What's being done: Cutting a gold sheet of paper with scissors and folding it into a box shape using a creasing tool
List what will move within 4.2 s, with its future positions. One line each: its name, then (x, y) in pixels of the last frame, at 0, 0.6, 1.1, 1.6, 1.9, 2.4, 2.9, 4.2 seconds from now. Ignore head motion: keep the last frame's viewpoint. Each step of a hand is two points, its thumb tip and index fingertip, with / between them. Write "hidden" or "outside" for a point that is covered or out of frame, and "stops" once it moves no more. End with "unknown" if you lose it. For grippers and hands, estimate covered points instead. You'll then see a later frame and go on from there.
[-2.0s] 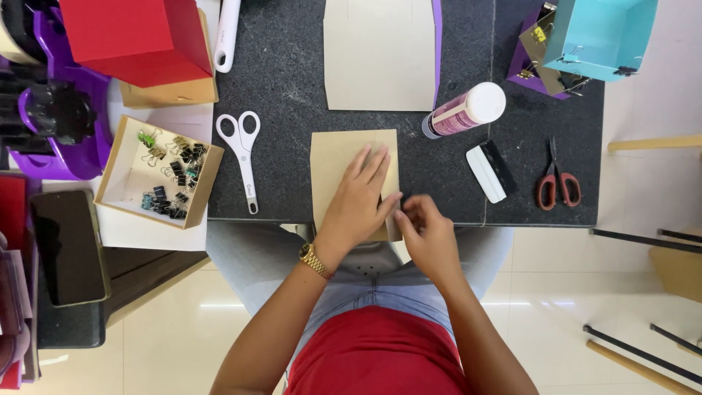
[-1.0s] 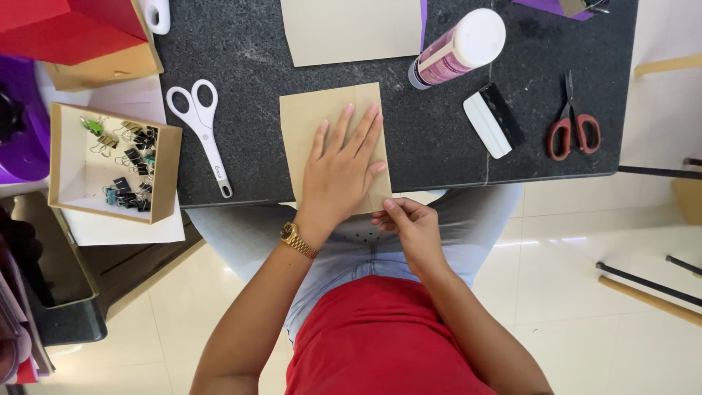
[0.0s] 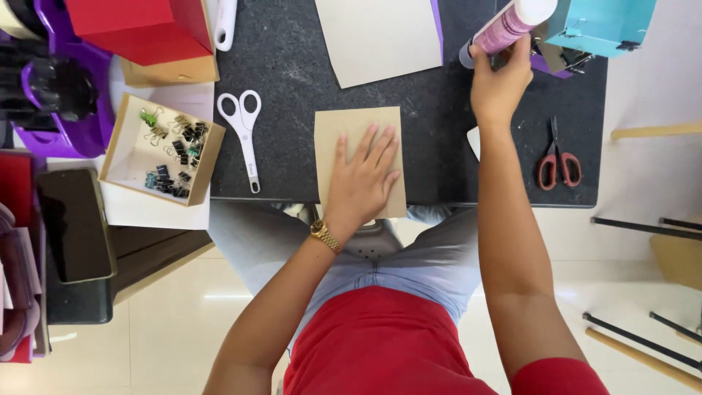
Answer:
gold paper sheet with flaps: (360, 163) (362, 161) (361, 160) (361, 159) (360, 147) (360, 145) (357, 145) (373, 165)
black and white creasing tool: (474, 142) (471, 150) (421, 171) (414, 105) (432, 104) (426, 168) (427, 178) (488, 159)
left hand: (400, 173)/(398, 138) (401, 172)/(400, 138) (409, 188)/(398, 133) (409, 188)/(394, 130) (395, 156)/(395, 120) (392, 153)/(394, 117) (391, 151)/(393, 115) (403, 167)/(401, 136)
right hand: (473, 47)/(496, 34) (459, 166)/(476, 142) (411, 183)/(411, 159) (411, 123)/(414, 97) (410, 119)/(423, 81) (407, 179)/(408, 153) (408, 182)/(413, 158) (470, 200)/(472, 199)

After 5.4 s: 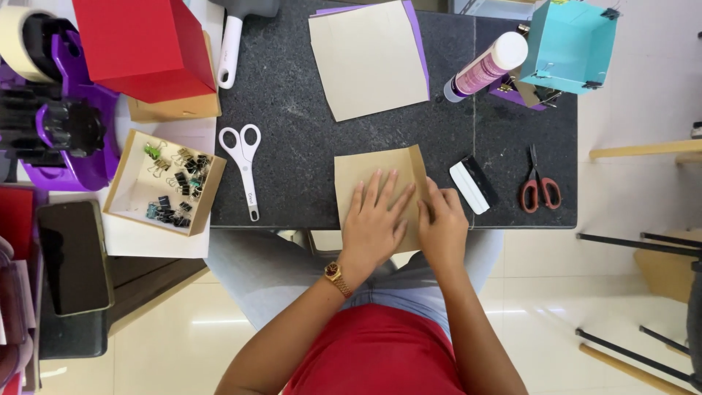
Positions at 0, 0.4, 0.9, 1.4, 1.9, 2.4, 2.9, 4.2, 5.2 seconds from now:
black and white creasing tool: (474, 184) (474, 184) (474, 184) (474, 184) (474, 184) (473, 183) (457, 184) (438, 212) (436, 208)
left hand: (406, 222)/(413, 186) (399, 208)/(411, 177) (412, 212)/(408, 174) (415, 212)/(409, 173) (420, 215)/(413, 175) (420, 217)/(413, 175) (420, 219)/(411, 174) (415, 231)/(409, 171) (416, 231)/(404, 168)
right hand: (422, 203)/(428, 183) (404, 216)/(403, 189) (414, 245)/(405, 246) (406, 246)/(401, 244) (408, 248)/(403, 251) (459, 192)/(486, 174) (452, 197)/(463, 167) (424, 217)/(425, 192) (415, 207)/(422, 184)

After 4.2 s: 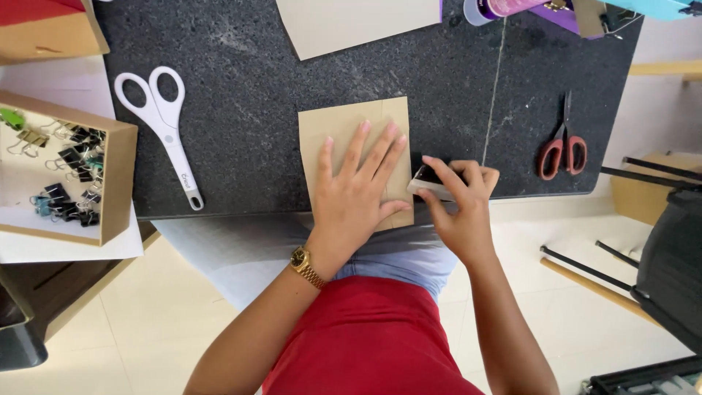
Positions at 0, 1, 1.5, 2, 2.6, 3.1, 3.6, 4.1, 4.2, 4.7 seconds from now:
gold paper sheet with flaps: (356, 168) (359, 170) (361, 172) (375, 198) (391, 190) (382, 185) (376, 185) stops
black and white creasing tool: (438, 184) (435, 180) (477, 109) (499, 130) stops
left hand: (408, 211)/(405, 138) (409, 210)/(398, 134) (406, 211)/(399, 139) (423, 180)/(410, 160) (401, 180)/(409, 151) (417, 192)/(427, 148) (413, 195)/(416, 147) (412, 185)/(411, 149) (413, 184)/(410, 148) (413, 193)/(409, 147)
right hand: (419, 192)/(424, 163) (409, 180)/(421, 153) (456, 113)/(488, 79) (430, 209)/(434, 207) (427, 188)/(452, 174) (435, 184)/(446, 166) (417, 191)/(423, 171) (404, 201)/(415, 173) (403, 206)/(415, 175) (403, 217)/(416, 177)

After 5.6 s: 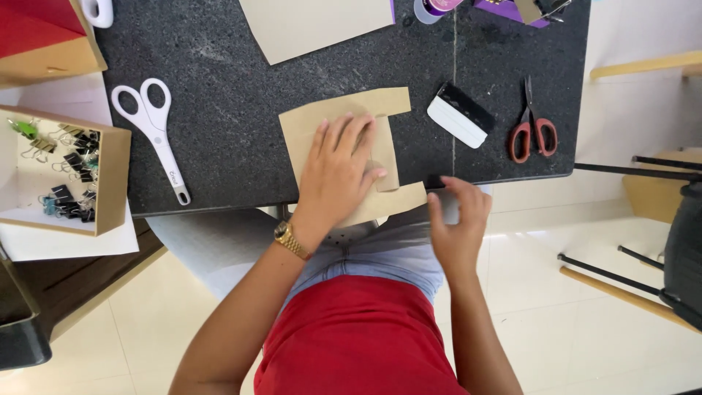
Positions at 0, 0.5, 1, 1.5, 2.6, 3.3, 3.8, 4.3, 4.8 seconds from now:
gold paper sheet with flaps: (346, 159) (344, 155) (344, 151) (340, 151) (340, 152) (340, 151) (340, 152) (342, 152) (368, 197)
black and white creasing tool: (461, 115) (461, 115) (454, 110) (420, 152) (421, 156) (419, 160) (419, 160) (418, 97) (494, 168)
left hand: (384, 170)/(375, 122) (381, 167)/(388, 127) (386, 168)/(388, 122) (388, 168)/(381, 118) (386, 166)/(378, 117) (384, 170)/(378, 116) (383, 172)/(378, 117) (391, 188)/(378, 120) (347, 253)/(356, 223)
right hand: (432, 194)/(439, 179) (389, 201)/(386, 177) (439, 117)/(464, 91) (395, 156)/(400, 136) (395, 164)/(401, 145) (397, 174)/(395, 146) (395, 174)/(392, 142) (400, 102)/(421, 60) (489, 184)/(518, 142)

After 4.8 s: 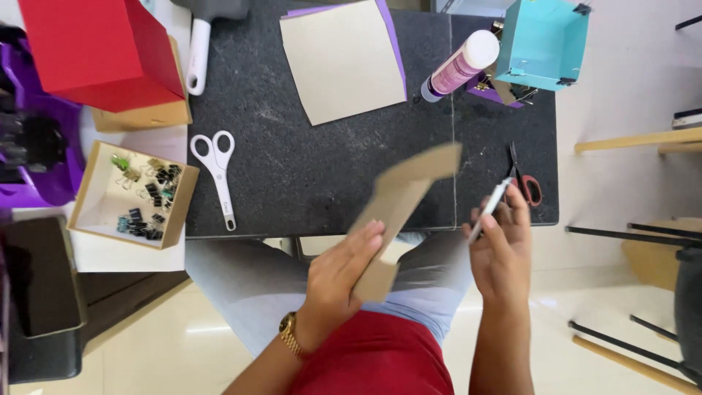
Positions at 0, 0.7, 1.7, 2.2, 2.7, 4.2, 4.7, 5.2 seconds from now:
gold paper sheet with flaps: (393, 219) (407, 270) (388, 260) (391, 261) (424, 288) (432, 293) (374, 196) (340, 189)
black and white creasing tool: (489, 208) (460, 298) (430, 290) (560, 271) (531, 300) (560, 311) (464, 164) (465, 165)
left hand: (374, 265)/(383, 238) (400, 318)/(404, 315) (400, 306)/(400, 312) (347, 304)/(327, 265) (270, 295)/(375, 269) (357, 338)/(353, 225) (319, 222)/(330, 228) (355, 207)/(359, 169)
right hand: (486, 219)/(507, 188) (449, 292)/(506, 273) (427, 289)/(471, 258) (526, 278)/(539, 237) (476, 297)/(497, 272) (497, 303)/(518, 277) (450, 176)/(480, 148) (389, 198)/(406, 166)

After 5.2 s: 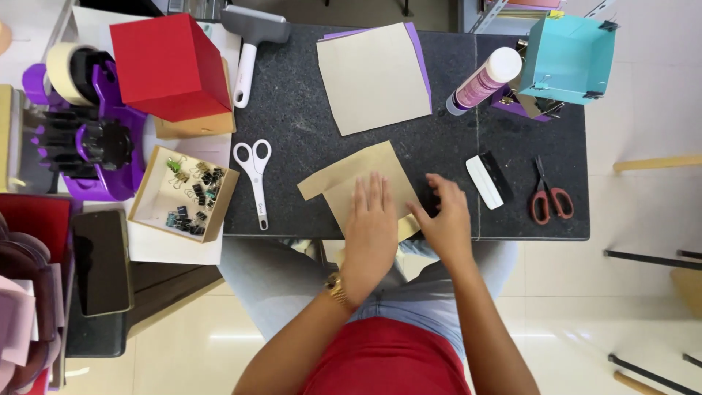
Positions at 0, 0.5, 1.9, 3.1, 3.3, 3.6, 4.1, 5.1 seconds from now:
gold paper sheet with flaps: (364, 197) (393, 220) (387, 210) stops
left hand: (378, 215)/(383, 179) (408, 242)/(416, 208) (415, 226)/(415, 191) (411, 224)/(411, 195) (408, 222)/(412, 195) (412, 228)/(411, 194) (413, 231)/(412, 195) (410, 226)/(420, 199)
right hand: (412, 208)/(429, 178) (426, 246)/(434, 242) (421, 218)/(416, 195) (420, 217)/(416, 196) (420, 217)/(416, 196) (423, 218)/(429, 187) (418, 225)/(418, 200) (481, 179)/(500, 162)

